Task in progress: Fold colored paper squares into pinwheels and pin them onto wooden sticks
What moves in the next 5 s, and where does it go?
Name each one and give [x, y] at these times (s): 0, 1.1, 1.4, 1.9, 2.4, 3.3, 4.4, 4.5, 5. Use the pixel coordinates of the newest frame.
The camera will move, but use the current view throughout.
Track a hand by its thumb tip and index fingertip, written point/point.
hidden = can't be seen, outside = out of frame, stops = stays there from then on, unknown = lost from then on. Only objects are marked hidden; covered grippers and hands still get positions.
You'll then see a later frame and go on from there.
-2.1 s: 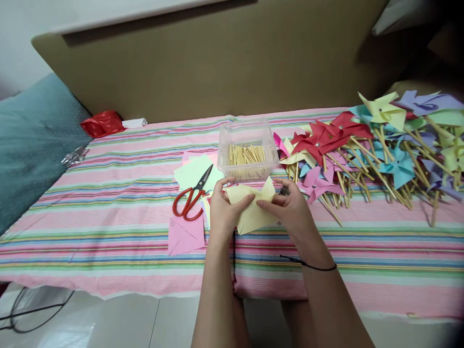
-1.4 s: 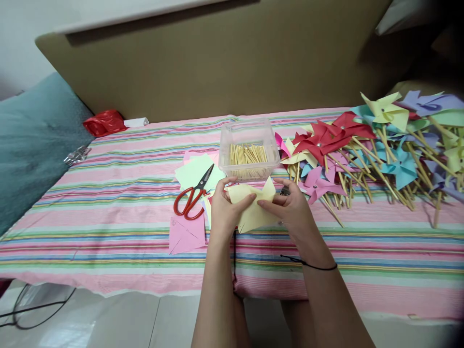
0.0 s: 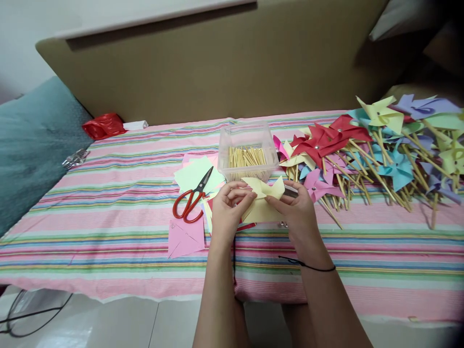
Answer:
pale yellow paper pinwheel: [261, 198] [261, 198] [260, 199] [261, 200] [260, 201] [236, 188] [255, 187] stops
left hand: [257, 193]/[247, 186] [263, 196]/[243, 190] [263, 196]/[244, 191] [261, 195]/[241, 190] [260, 200]/[242, 189] [232, 186]/[216, 187] [256, 188]/[231, 187] stops
right hand: [265, 193]/[283, 183] [263, 196]/[279, 181] [262, 196]/[279, 182] [263, 195]/[278, 181] [262, 199]/[278, 181] [251, 206]/[247, 196] [259, 192]/[263, 193] stops

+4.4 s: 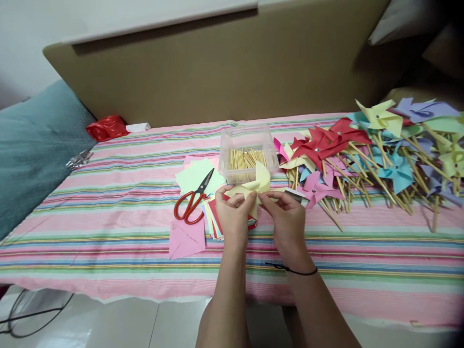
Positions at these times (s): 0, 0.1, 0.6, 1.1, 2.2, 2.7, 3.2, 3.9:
pale yellow paper pinwheel: [256, 189] [256, 188] [258, 188] [254, 189] [263, 203] [262, 206] [249, 196] [247, 195]
left hand: [256, 190]/[232, 189] [258, 190]/[233, 189] [256, 190]/[232, 189] [255, 190]/[230, 190] [264, 206]/[248, 193] [261, 209]/[243, 195] [247, 197]/[224, 192] [246, 196]/[224, 193]
right hand: [259, 194]/[264, 194] [260, 193]/[265, 194] [260, 194]/[264, 194] [259, 194]/[267, 194] [264, 205]/[279, 184] [262, 207]/[277, 183] [283, 217]/[282, 217] [277, 214]/[278, 217]

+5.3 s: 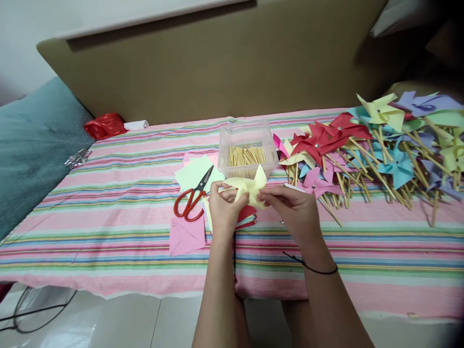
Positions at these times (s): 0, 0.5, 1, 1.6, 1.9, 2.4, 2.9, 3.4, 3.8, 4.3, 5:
pale yellow paper pinwheel: [251, 189] [251, 187] [252, 188] [252, 189] [253, 188] [256, 191] [257, 191] stops
left hand: [248, 193]/[228, 189] [253, 193]/[230, 187] [255, 195]/[231, 185] [255, 195]/[232, 185] [255, 195]/[234, 186] [258, 195]/[236, 186] [258, 197]/[239, 189] [259, 196]/[238, 181] [254, 190]/[238, 180] [257, 192]/[239, 180] [261, 198]/[241, 181]
right hand: [263, 195]/[262, 192] [258, 196]/[258, 195] [259, 196]/[259, 196] [260, 196]/[259, 196] [260, 195]/[260, 196] [260, 196]/[261, 196] [260, 196]/[261, 196] [259, 195]/[282, 174] [262, 193]/[284, 172] [261, 195]/[280, 174] [259, 198]/[275, 174]

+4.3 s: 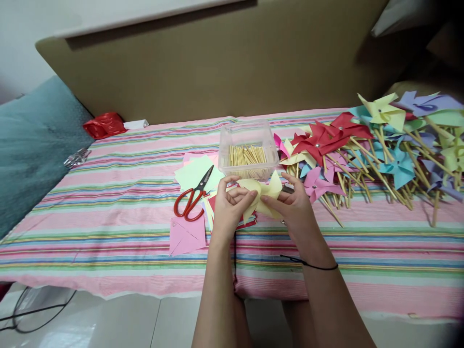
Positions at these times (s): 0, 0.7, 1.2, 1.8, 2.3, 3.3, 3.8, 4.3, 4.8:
pale yellow paper pinwheel: [261, 193] [258, 194] [224, 188] [210, 198] [211, 201] [238, 193] [243, 197] [229, 203] [231, 204]
wooden stick: hidden hidden hidden hidden hidden [257, 189] [255, 192] [248, 198] [247, 195]
left hand: [257, 191]/[239, 180] [261, 198]/[240, 181] [219, 187]/[201, 180] [199, 189]/[192, 180] [200, 190]/[194, 179] [236, 188]/[220, 168] [241, 191]/[223, 167] [234, 193]/[217, 169] [234, 191]/[217, 170]
right hand: [262, 194]/[280, 173] [259, 197]/[275, 174] [270, 171]/[272, 163] [237, 153]/[241, 149] [241, 151]/[248, 151] [261, 191]/[255, 189] [259, 192]/[250, 194] [250, 200]/[243, 197] [255, 200]/[247, 197]

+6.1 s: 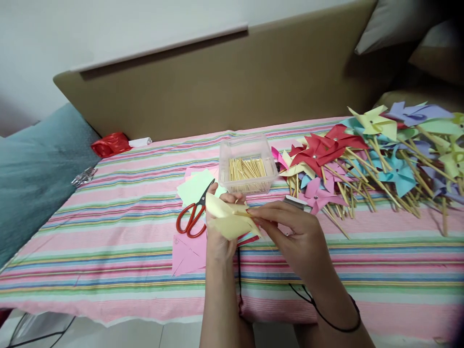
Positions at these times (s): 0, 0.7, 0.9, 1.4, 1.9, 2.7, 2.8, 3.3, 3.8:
pale yellow paper pinwheel: [232, 217] [253, 193] [248, 198] [246, 200] [234, 201] [248, 180] [246, 184] [243, 186] [240, 183]
wooden stick: [252, 217] [267, 202] [262, 205] [262, 208] [258, 207] [266, 198] [264, 200] [261, 203] [259, 200]
left hand: [233, 209]/[215, 184] [223, 195]/[225, 186] [244, 197]/[226, 189] [246, 199]/[225, 191] [233, 198]/[211, 197] [226, 194]/[223, 193] [230, 194]/[227, 193] [244, 198]/[234, 192] [240, 195]/[237, 197]
right hand: [259, 217]/[247, 214] [271, 206]/[269, 205] [266, 208]/[264, 208] [265, 211]/[262, 208] [275, 211]/[273, 208] [277, 209]/[275, 209] [276, 211]/[274, 210] [271, 213]/[269, 212] [270, 210]/[268, 211]

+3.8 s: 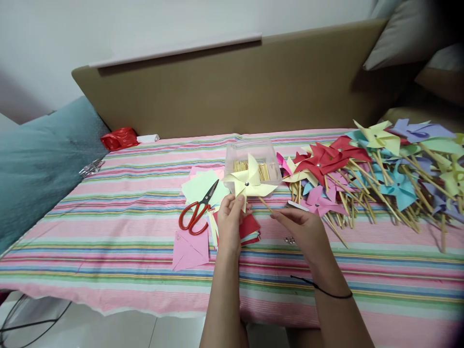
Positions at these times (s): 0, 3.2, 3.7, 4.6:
pale yellow paper pinwheel: [247, 184] [341, 145] stops
metal thumbtack: [247, 184] [337, 147] stops
red cut paper square: [247, 225] [247, 225] [238, 225] [287, 218]
small white box: hidden [226, 217] [214, 213] [232, 217]
left hand: [245, 196]/[242, 197] [228, 226]/[223, 215] [220, 219]/[213, 211] [232, 228]/[230, 216]
right hand: [273, 212]/[271, 214] [257, 227]/[255, 225] [253, 219]/[257, 221] [300, 212]/[305, 209]

